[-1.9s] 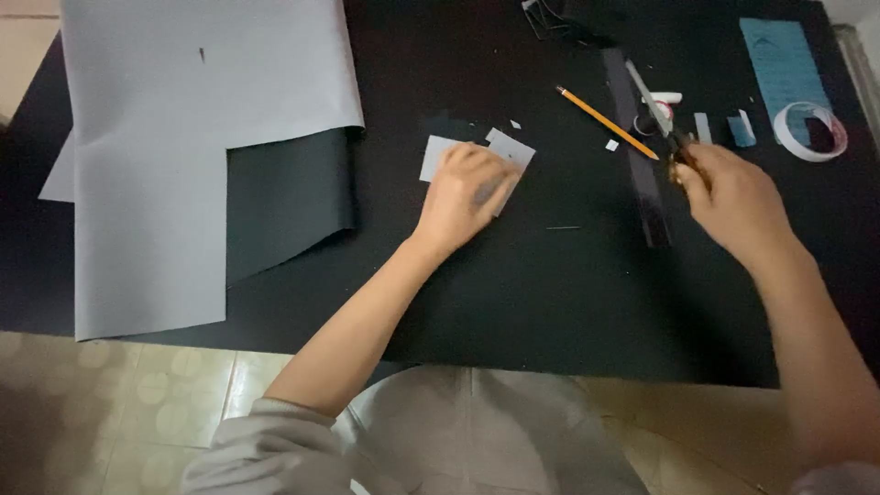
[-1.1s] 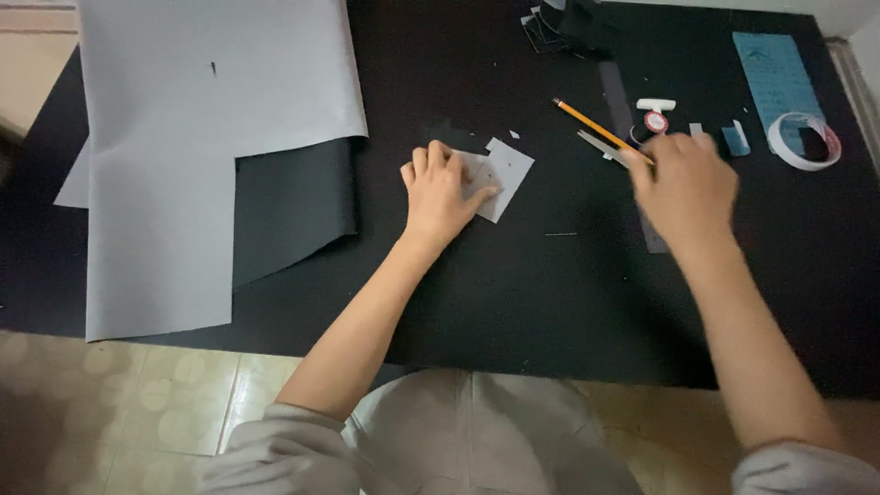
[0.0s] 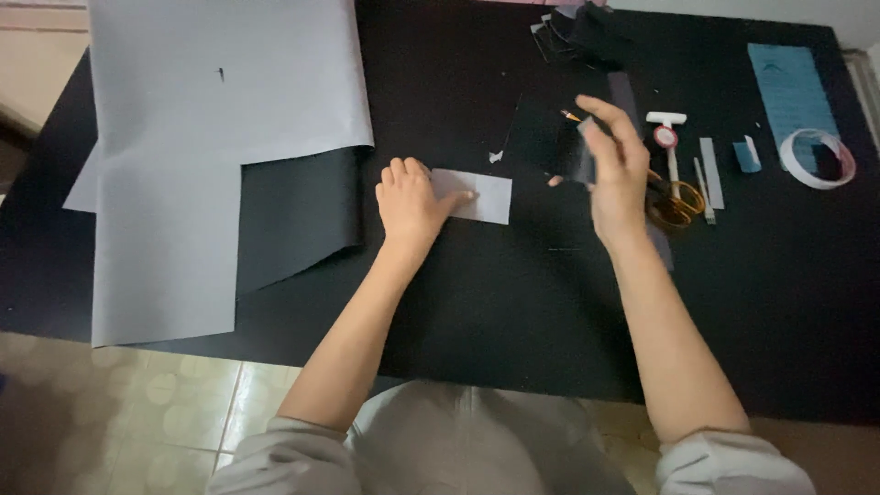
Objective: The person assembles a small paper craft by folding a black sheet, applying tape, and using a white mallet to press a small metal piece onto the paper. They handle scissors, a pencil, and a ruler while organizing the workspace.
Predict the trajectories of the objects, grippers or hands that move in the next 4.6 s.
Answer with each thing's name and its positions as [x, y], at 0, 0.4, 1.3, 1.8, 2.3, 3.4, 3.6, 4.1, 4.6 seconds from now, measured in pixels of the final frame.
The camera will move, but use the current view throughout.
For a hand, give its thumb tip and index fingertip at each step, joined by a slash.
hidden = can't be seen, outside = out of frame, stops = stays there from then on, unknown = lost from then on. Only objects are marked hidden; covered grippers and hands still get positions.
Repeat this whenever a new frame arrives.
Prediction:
notched black and gray leather piece: [547, 140] [520, 151] [506, 171] [505, 168] [505, 168] [504, 172] [476, 149] [443, 139] [514, 198]
rectangular gray leather piece: [472, 195] [463, 167] [504, 140] [502, 140] [503, 142] [504, 144] [476, 133] [440, 110] [522, 173]
left hand: [466, 203]/[425, 181] [476, 160]/[458, 151] [473, 153]/[484, 150] [471, 155]/[485, 162] [468, 151]/[484, 158] [468, 155]/[465, 151] [434, 142]/[435, 142] [406, 132]/[402, 130] [480, 172]/[477, 162]
right hand: [585, 130]/[578, 100] [557, 138]/[557, 116] [540, 146]/[551, 141] [542, 143]/[549, 146] [536, 143]/[545, 150] [541, 152]/[551, 151] [587, 134]/[571, 131] [630, 134]/[611, 140] [588, 137]/[569, 145]

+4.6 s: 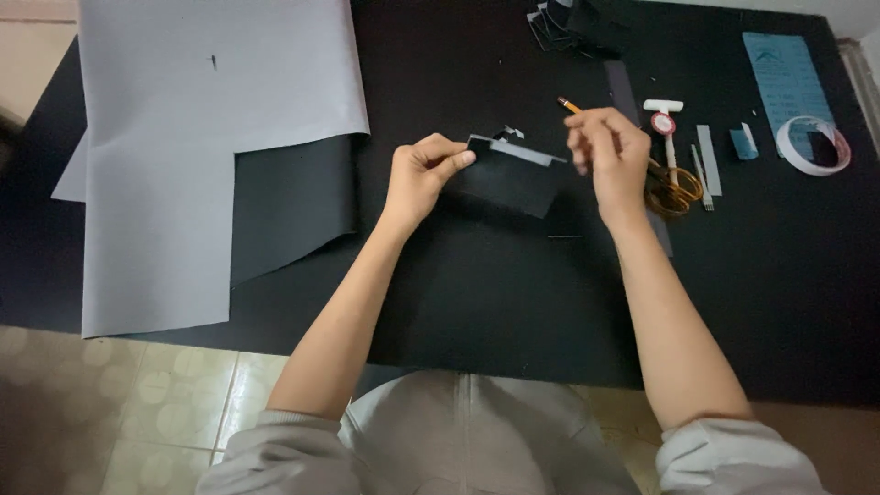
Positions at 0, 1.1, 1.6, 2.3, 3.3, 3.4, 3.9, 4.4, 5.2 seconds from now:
notched black and gray leather piece: [512, 182] [502, 160] [491, 143] [489, 146] [493, 143] [493, 144] [483, 148] [467, 159] [476, 195]
rectangular gray leather piece: [520, 154] [504, 131] [480, 115] [487, 115] [490, 112] [490, 115] [483, 119] [469, 133] [491, 175]
left hand: [476, 156]/[474, 146] [463, 147]/[462, 146] [450, 134]/[452, 136] [450, 135]/[446, 132] [450, 135]/[446, 130] [451, 137]/[448, 133] [443, 136]/[437, 134] [430, 141]/[425, 139] [457, 173]/[453, 159]
right hand: [586, 118]/[566, 127] [536, 149]/[539, 157] [542, 137]/[536, 148] [534, 145]/[532, 146] [533, 143]/[536, 141] [534, 141]/[537, 142] [556, 130]/[557, 137] [586, 241]/[579, 227] [836, 164]/[816, 159]

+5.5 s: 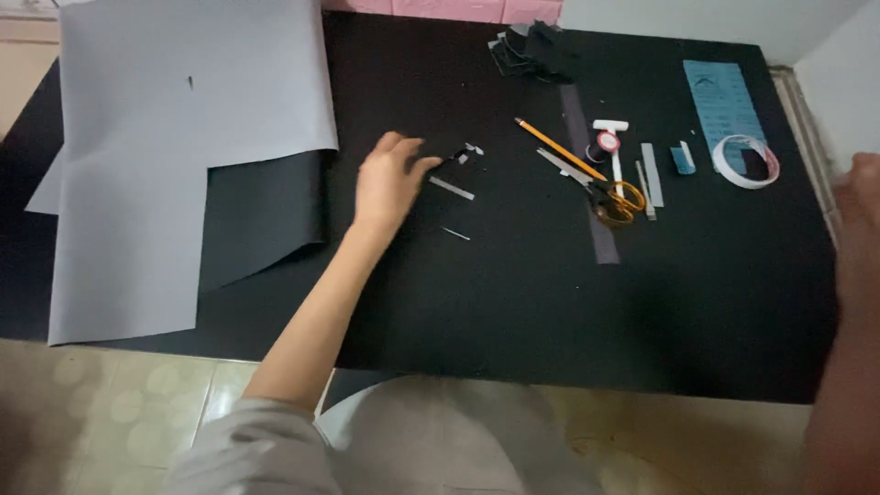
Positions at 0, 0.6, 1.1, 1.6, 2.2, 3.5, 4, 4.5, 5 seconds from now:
black thread spool with red label: [602, 146] [610, 152] [575, 142] [487, 192] [505, 187] [650, 94] stops
notched black and gray leather piece: [437, 209] [437, 209] [437, 209] [437, 209] [437, 209] [437, 209] [437, 209] [364, 234] [369, 243]
rectangular gray leather piece: [452, 188] [452, 188] [452, 188] [452, 188] [452, 188] [452, 188] [452, 188] [378, 215] [378, 220]
black leather offcut: hidden hidden hidden hidden hidden [427, 138] [430, 128] [470, 155] hidden
sewing needle: hidden [700, 167] [613, 163] [501, 196] [513, 175] hidden hidden hidden hidden
left hand: [440, 165]/[429, 148] [616, 159]/[613, 145] [585, 145]/[573, 129] [490, 195]/[477, 174] [497, 187]/[478, 157] [438, 168]/[420, 129] [443, 140]/[411, 113] [411, 122]/[387, 105] [546, 221]/[543, 178]

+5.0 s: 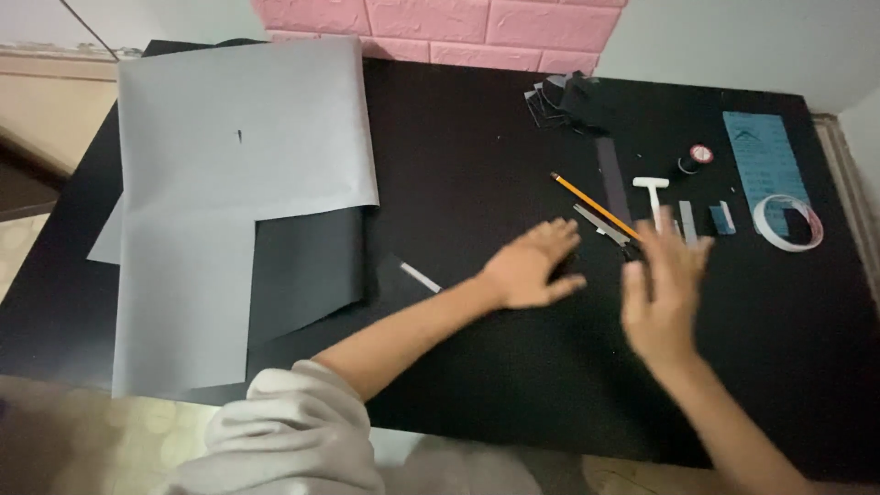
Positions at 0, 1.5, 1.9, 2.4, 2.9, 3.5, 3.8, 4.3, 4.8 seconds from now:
scissors with amber handles: [615, 235] [621, 251] [624, 216] [530, 243] [465, 177] [415, 114] [408, 108] [397, 97] [401, 112]
orange pencil: [597, 208] [590, 214] [603, 206] [538, 225] [441, 113] [404, 87] [415, 95] [413, 95] [423, 99]
translucent purple ruler: [619, 210] [619, 210] [619, 210] [619, 210] [619, 210] [619, 210] [611, 219] [522, 154] [438, 142]
left hand: [583, 283]/[579, 236] [552, 356]/[563, 324] [499, 298]/[517, 288] [551, 261]/[539, 230] [471, 143]/[474, 150] [422, 119]/[405, 108] [418, 122]/[406, 108] [406, 118]/[396, 106] [434, 122]/[418, 117]
right hand: [636, 267]/[640, 226] [611, 243]/[621, 245] [626, 241]/[644, 235] [530, 259]/[531, 257] [506, 237]/[524, 202] [611, 280]/[644, 280] [613, 280]/[636, 290] [534, 194]/[537, 198] [439, 187]/[447, 162]

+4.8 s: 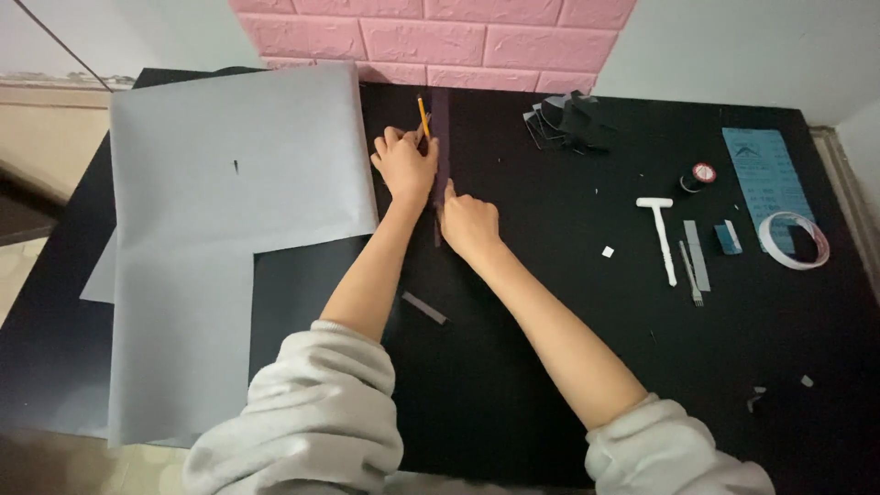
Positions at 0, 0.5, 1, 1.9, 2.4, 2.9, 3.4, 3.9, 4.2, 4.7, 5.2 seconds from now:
scissors with amber handles: [403, 139] [408, 159] stops
white mallet: [663, 239] [660, 224] [679, 197] [566, 323] stops
metal pronged punch: [690, 272] [690, 272] [690, 272] [690, 272] [688, 268] [669, 311] [507, 349] stops
narrow gray leather strip: [697, 256] [697, 256] [697, 256] [697, 256] [697, 256] [697, 256] [697, 256] [740, 285] [859, 362] [507, 328] [398, 312]
left hand: [434, 143]/[418, 138] [443, 141]/[419, 106] [365, 130]/[368, 102] [434, 274]/[438, 242] [379, 318]/[384, 292] [365, 323]/[374, 300] [366, 325]/[375, 302] [369, 325]/[381, 305] [366, 323]/[380, 303] [515, 327]/[512, 311] [399, 312]/[413, 314]
right hand: [442, 210]/[449, 183] [641, 220]/[653, 217] [678, 219]/[675, 220] [616, 303]/[626, 299] [688, 284]/[693, 298] [671, 342]/[671, 337] [617, 280]/[627, 283] [728, 310]/[732, 321] [852, 376]/[864, 371] [517, 353]/[512, 344] [770, 397]/[822, 430]

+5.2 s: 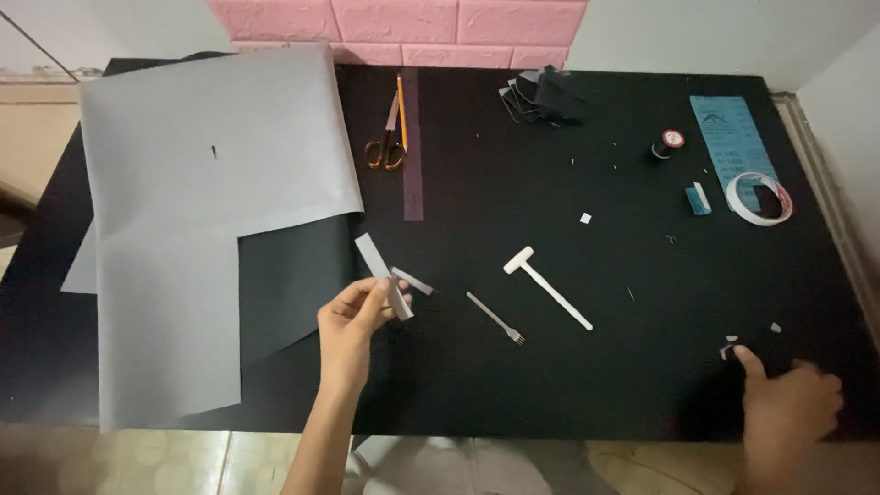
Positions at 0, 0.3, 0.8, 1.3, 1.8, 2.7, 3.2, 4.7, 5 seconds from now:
narrow gray leather strip: [384, 276] [390, 282] [413, 287] [514, 227] [531, 227] [456, 187] [437, 117] [434, 109] [434, 109]
black leather offcut: [777, 364] [777, 339] [793, 265] [568, 241] [587, 271] [517, 178] [476, 98] hidden hidden
pile of black leather scraps: [542, 96] [542, 96] [542, 96] [542, 96] [542, 96] [542, 96] [542, 96] [485, 86] [489, 87]
left hand: [386, 283]/[400, 285] [392, 288]/[404, 288] [411, 289]/[421, 289] [516, 228]/[523, 226] [549, 238]/[542, 245] [468, 179]/[464, 191] [442, 107]/[432, 109] [250, 245]/[255, 232] [235, 297]/[226, 275]
right hand: [743, 350]/[792, 377] [804, 333]/[807, 341] [807, 248]/[827, 253] [557, 206]/[564, 214] [582, 270]/[580, 272] [514, 175]/[519, 184] [474, 94]/[483, 91] [492, 73]/[502, 56] [605, 72]/[632, 19]

